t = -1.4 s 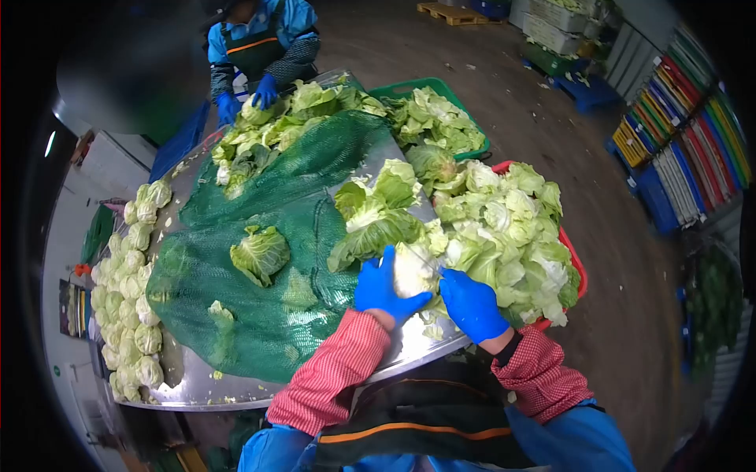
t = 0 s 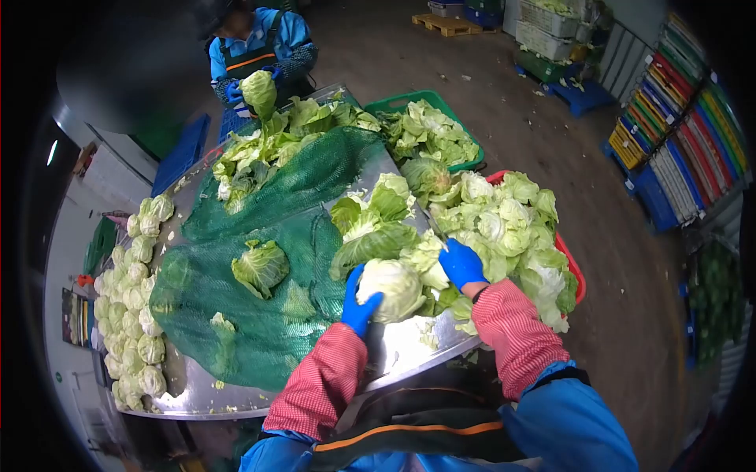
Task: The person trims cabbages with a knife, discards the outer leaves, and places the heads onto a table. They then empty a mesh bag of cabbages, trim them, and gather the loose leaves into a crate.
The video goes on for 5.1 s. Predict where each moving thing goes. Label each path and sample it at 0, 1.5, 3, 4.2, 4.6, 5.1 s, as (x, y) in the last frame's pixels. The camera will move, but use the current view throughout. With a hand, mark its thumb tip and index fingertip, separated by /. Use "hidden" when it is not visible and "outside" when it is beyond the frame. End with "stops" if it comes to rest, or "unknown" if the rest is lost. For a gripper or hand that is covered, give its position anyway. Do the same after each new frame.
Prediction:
knife: (436, 229) hidden hidden (381, 276) (395, 243) (257, 268)
pale cabbage head: (390, 290) (395, 286) (375, 325) (380, 350) (348, 361) (212, 378)
left hand: (382, 299)/(364, 268) (406, 305)/(373, 266) (378, 337)/(352, 302) (326, 314)/(379, 310) (339, 325)/(367, 304) (199, 348)/(207, 350)
right hand: (442, 251)/(448, 249) (427, 292)/(429, 288) (427, 267)/(433, 264) (383, 302)/(392, 312) (390, 278)/(393, 276) (268, 298)/(270, 291)

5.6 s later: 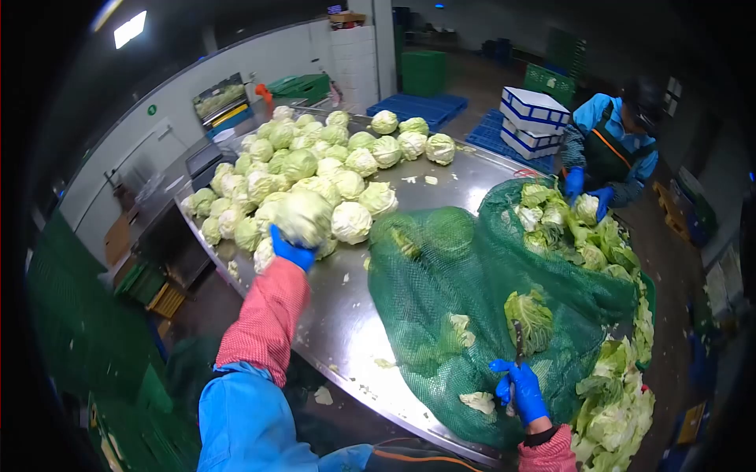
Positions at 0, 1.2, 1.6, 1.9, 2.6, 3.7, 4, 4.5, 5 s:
knife: (517, 348) (515, 353) (517, 346) (517, 357) (547, 356) (603, 422) (616, 425) hidden hidden
leafy green cabbage head: (400, 238) (400, 238) (455, 328) (490, 335) (498, 357) (601, 420) (598, 421) (600, 419) (580, 425)
bunch of loose outer cabbage leaves: (608, 372) (608, 372) (608, 372) (608, 372) (626, 380) (648, 406) hidden hidden hidden
left hand: (274, 222)/(296, 212) (414, 218)/(407, 220) (381, 223)/(381, 222) (456, 295)/(458, 289) (502, 337)/(520, 341) (602, 432)/(614, 393) (599, 436)/(609, 393) (600, 435)/(613, 394) (583, 423)/(580, 393)
right hand: (514, 366)/(498, 368) (506, 367)/(491, 371) (505, 361)/(494, 360) (506, 364)/(501, 366) (545, 379)/(540, 359) (596, 440)/(596, 433) (610, 443)/(612, 436) (602, 436)/(603, 432) (596, 441)/(592, 439)

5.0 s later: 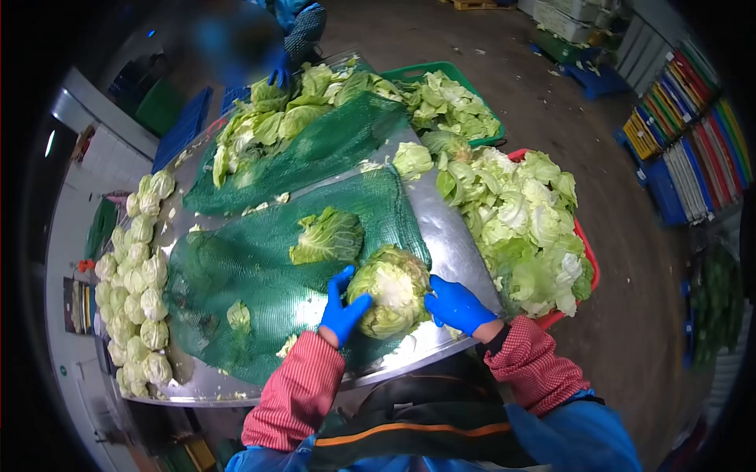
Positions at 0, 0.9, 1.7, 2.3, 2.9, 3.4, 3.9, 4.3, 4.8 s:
knife: hidden (417, 256) (426, 249) (507, 256) (481, 262) (474, 265) (465, 269) hidden hidden
leafy green cabbage head: (391, 293) (396, 286) (414, 291) (424, 285) (409, 310) (394, 284) (425, 271) (438, 273) (442, 295)
left hand: (371, 300)/(346, 268) (401, 281)/(388, 241) (413, 310)/(393, 252) (427, 296)/(395, 249) (398, 328)/(369, 284) (371, 262)/(383, 261) (430, 284)/(402, 242) (451, 293)/(422, 243) (443, 325)/(437, 265)
right hand: (427, 298)/(429, 294) (413, 294)/(427, 258) (432, 290)/(441, 257) (499, 285)/(501, 285) (467, 272)/(476, 267) (466, 275)/(481, 266) (461, 292)/(470, 275) (478, 284)/(480, 283) (458, 251)/(466, 235)

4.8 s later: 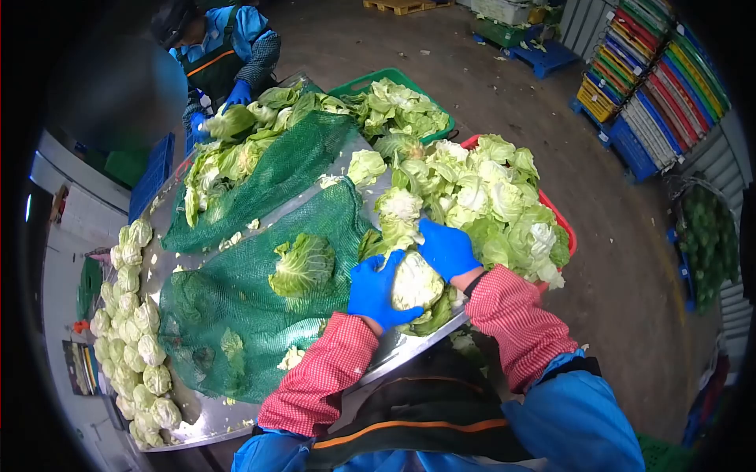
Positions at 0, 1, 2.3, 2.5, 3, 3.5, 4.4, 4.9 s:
leafy green cabbage head: (412, 283) (412, 298) (416, 283) (417, 276) (416, 286) (399, 303) (404, 276) (423, 258)
left hand: (418, 311)/(399, 255) (395, 267)/(374, 239) (415, 308)/(388, 256) (423, 303)/(382, 261) (415, 301)/(383, 257) (391, 293)/(385, 270) (414, 296)/(385, 239) (436, 274)/(397, 231)
right hand: (420, 240)/(425, 223) (433, 283)/(442, 242) (455, 279)/(455, 262) (464, 300)/(466, 302) (437, 268)/(441, 259) (456, 278)/(460, 262) (423, 264)/(431, 239) (454, 258)/(458, 254)

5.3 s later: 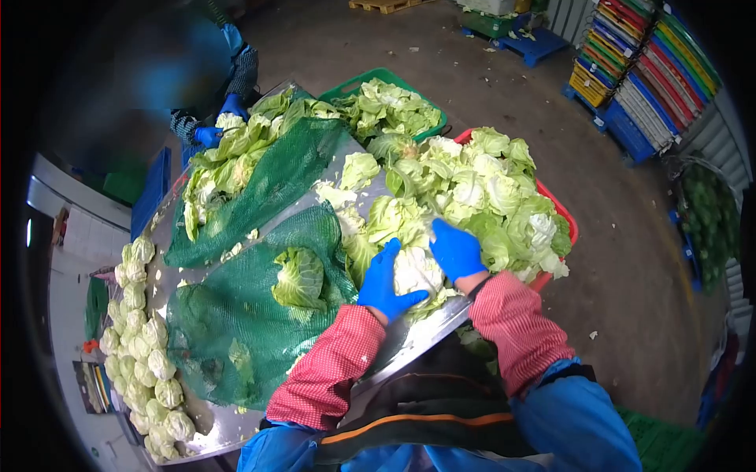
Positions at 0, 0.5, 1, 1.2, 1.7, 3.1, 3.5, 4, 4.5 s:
knife: hidden hidden (410, 240) (448, 241) (420, 221) hidden (434, 233) (434, 237) (434, 240)
leafy green cabbage head: (413, 275) (389, 278) (400, 276) (384, 276) (365, 268) (415, 261) (426, 248) (425, 266) (416, 276)
left hand: (423, 295)/(394, 243) (395, 291)/(362, 253) (411, 303)/(391, 240) (395, 295)/(367, 241) (329, 269)/(338, 244) (427, 278)/(382, 233) (436, 251)/(390, 214) (434, 290)/(401, 229) (422, 306)/(391, 247)
right hand: (431, 243)/(436, 228) (416, 271)/(439, 232) (415, 272)/(423, 246) (447, 272)/(449, 263) (426, 254)/(430, 235) (453, 253)/(454, 251) (465, 254)/(465, 252) (443, 233)/(456, 223) (432, 250)/(431, 234)

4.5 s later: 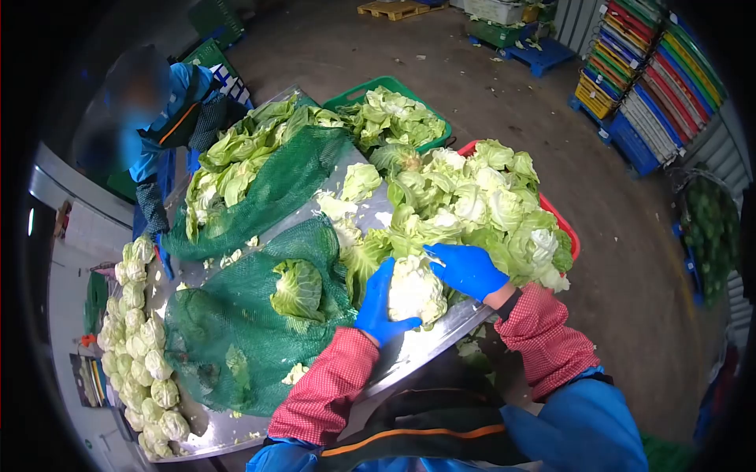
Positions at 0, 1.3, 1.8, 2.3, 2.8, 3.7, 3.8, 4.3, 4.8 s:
knife: (432, 257) hidden hidden hidden hidden (397, 288) (396, 287) (387, 283) (379, 279)
leafy green cabbage head: (413, 293) (411, 288) (377, 294) (359, 307) (350, 317) (386, 300) (388, 298) (377, 321) (371, 318)
left hand: (419, 323)/(389, 263) (414, 284)/(395, 248) (391, 298)/(361, 258) (351, 316)/(339, 284) (307, 353)/(342, 303) (399, 312)/(360, 272) (403, 312)/(365, 270) (387, 344)/(351, 297) (381, 344)/(345, 297)
right hand: (431, 267)/(430, 251) (442, 295)/(444, 277) (426, 282)/(431, 273) (446, 269)/(451, 263) (387, 291)/(374, 283) (429, 304)/(428, 303) (433, 291)/(433, 291) (405, 279)/(403, 264) (391, 319)/(399, 280)

